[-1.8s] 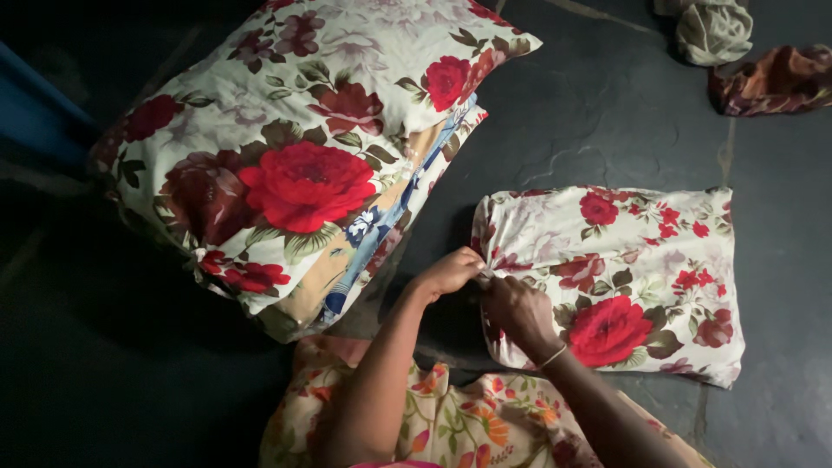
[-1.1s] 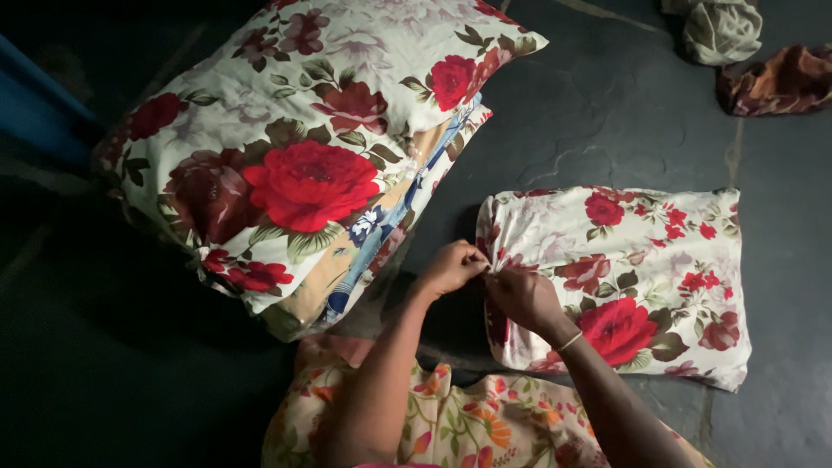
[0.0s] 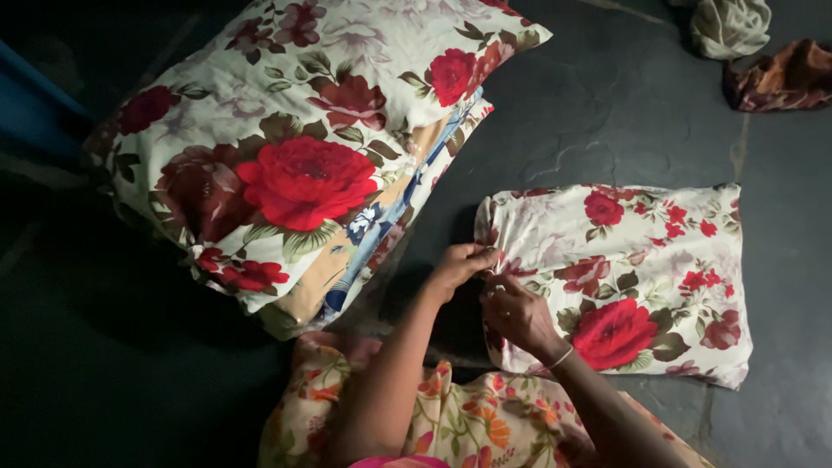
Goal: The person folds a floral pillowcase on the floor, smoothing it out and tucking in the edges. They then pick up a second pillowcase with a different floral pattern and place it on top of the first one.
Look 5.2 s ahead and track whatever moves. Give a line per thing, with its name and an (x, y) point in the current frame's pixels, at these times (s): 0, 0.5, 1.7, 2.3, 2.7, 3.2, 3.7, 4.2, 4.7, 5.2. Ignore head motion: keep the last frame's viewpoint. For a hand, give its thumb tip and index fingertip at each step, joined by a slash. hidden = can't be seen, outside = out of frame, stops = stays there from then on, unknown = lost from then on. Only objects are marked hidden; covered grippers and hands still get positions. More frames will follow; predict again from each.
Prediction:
small white pillow with red roses: (615, 282) (617, 278) (607, 282) (611, 280) (611, 283) (613, 283) (612, 282) (585, 259) stops
left hand: (494, 256)/(497, 258) (493, 242)/(484, 246) (491, 289)/(490, 267) (508, 282)/(507, 272) (473, 253)/(475, 241) (502, 263)/(496, 257) (482, 243)/(480, 245) (417, 205)/(424, 204) (481, 178)/(482, 176) (478, 161)/(478, 158)
right hand: (486, 302)/(489, 299) (496, 275)/(487, 284) (507, 278)/(506, 267) (513, 286)/(511, 282) (510, 276)/(512, 273) (495, 285)/(490, 280) (482, 299)/(485, 298) (624, 243)/(657, 234) (619, 249)/(655, 238) (618, 250)/(653, 238)

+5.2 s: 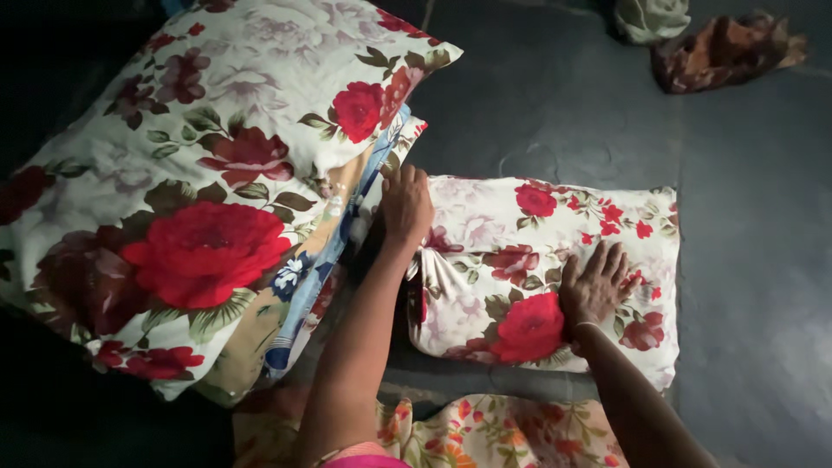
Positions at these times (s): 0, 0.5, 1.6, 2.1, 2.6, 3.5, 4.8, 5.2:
left hand: (421, 186)/(421, 183) (505, 223)/(504, 214) (434, 297)/(423, 298) (428, 284)/(418, 262) (467, 239)/(436, 218) (429, 209)/(428, 203) (504, 305)/(456, 231) (504, 304)/(455, 231)
right hand: (573, 257)/(606, 240) (573, 256)/(607, 240) (576, 257)/(608, 242) (576, 258)/(609, 242) (575, 260)/(608, 244) (574, 261)/(607, 245) (548, 228)/(562, 201) (637, 303)/(665, 260)

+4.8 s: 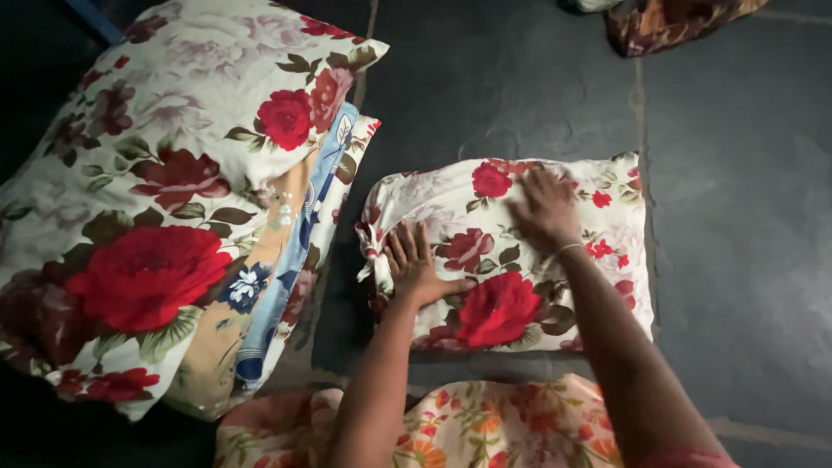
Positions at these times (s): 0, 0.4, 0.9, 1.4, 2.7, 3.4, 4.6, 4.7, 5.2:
small white pillow with red roses: (510, 256) (507, 257) (508, 254) (507, 252) (510, 265) (714, 158) (472, 250) stops
left hand: (473, 286)/(418, 220) (474, 286)/(417, 220) (467, 283)/(416, 220) (472, 283)/(415, 220) (471, 284)/(417, 220) (381, 300)/(355, 282) (437, 301)/(371, 252) stops
right hand: (506, 205)/(518, 176) (609, 267)/(633, 221) (459, 269)/(472, 227) (561, 236)/(596, 216) (619, 292)/(613, 295) (579, 209)/(573, 183) (443, 275)/(452, 237) (500, 251)/(519, 215) (450, 237)/(461, 206)

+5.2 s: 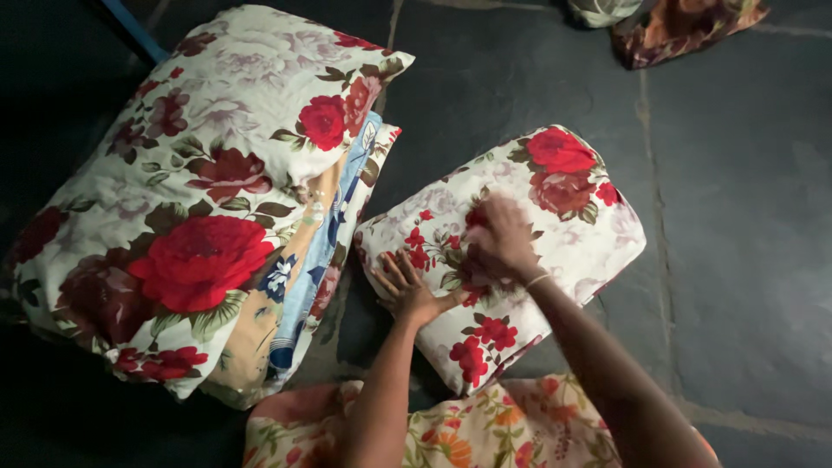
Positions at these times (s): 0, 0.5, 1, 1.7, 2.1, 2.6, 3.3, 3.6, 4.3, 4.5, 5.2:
small white pillow with red roses: (499, 251) (493, 253) (485, 262) stops
left hand: (466, 300)/(397, 250) (463, 301)/(395, 250) (428, 232)/(399, 210) (455, 248)/(434, 222) stops
right hand: (474, 235)/(484, 205) (578, 223)/(610, 195) (599, 254)/(618, 268) (617, 212)/(624, 213) (629, 180)/(621, 197) (607, 181)/(611, 197) (606, 167)/(601, 181) (600, 180)/(601, 195) (630, 190)/(622, 197) (615, 206)/(613, 211) (625, 237)/(625, 241)

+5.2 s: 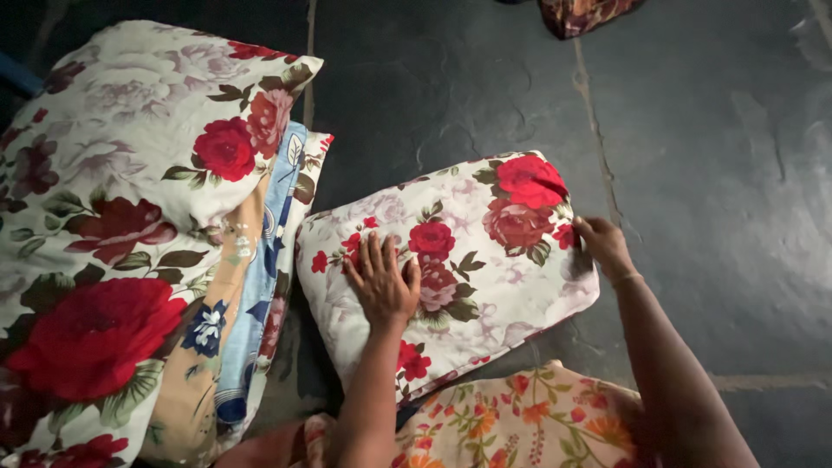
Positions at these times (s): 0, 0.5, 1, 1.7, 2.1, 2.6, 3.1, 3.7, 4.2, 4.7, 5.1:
small white pillow with red roses: (447, 266) (447, 269) (447, 269) (450, 270) (453, 267) (455, 270) (462, 273) (464, 271) (464, 271) hidden hidden
large white pillow with red roses: (117, 230) (117, 230) (117, 230) (117, 230) (117, 230) (117, 230) (117, 254) (106, 297) (326, 192) (460, 258) (462, 269)
left hand: (413, 260)/(387, 235) (414, 260)/(388, 236) (413, 260)/(389, 236) (414, 259)/(390, 235) (419, 257)/(392, 234) (363, 238)/(355, 231) (144, 310)/(151, 289) (173, 300)/(171, 268) (376, 285)/(390, 271) (481, 376)/(486, 368) (318, 296)/(307, 282)
right hand: (577, 219)/(578, 222) (591, 250)/(596, 257) (564, 226)/(588, 196) (553, 228)/(587, 204) (455, 261)/(481, 229) (457, 256)/(480, 228) (462, 255)/(484, 226) (460, 254)/(483, 226) (551, 216)/(561, 192) (616, 248)/(638, 226) (511, 207)/(524, 187)

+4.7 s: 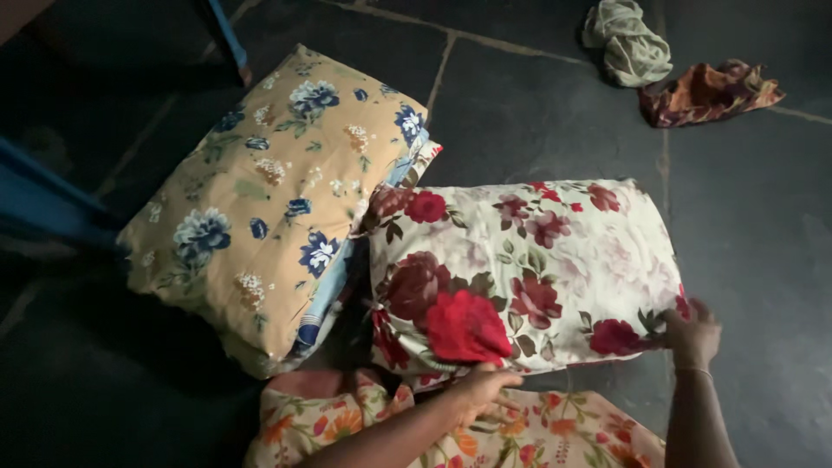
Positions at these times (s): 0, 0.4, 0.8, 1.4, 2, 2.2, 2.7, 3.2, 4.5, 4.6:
beige pillow with blue flowers: (276, 202) (276, 202) (276, 202) (276, 202) (218, 194) (194, 187) hidden (532, 248) (587, 234) (600, 232)
left hand: (517, 377)/(521, 375) (407, 256)/(400, 242) (414, 263)/(384, 248) (338, 245)/(340, 238) (296, 241)/(296, 233) (295, 240)/(291, 233) (302, 243)/(298, 235) (503, 326)/(507, 327) (510, 272)/(519, 255) (489, 285)/(500, 270)
right hand: (666, 311)/(691, 299) (584, 240)/(598, 228) (578, 244)/(589, 230) (579, 243)/(587, 231) (575, 245)/(583, 233) (576, 244)/(585, 231) (581, 244)/(589, 229) (727, 246)/(700, 247) (735, 247)/(721, 257) (764, 240)/(746, 244)

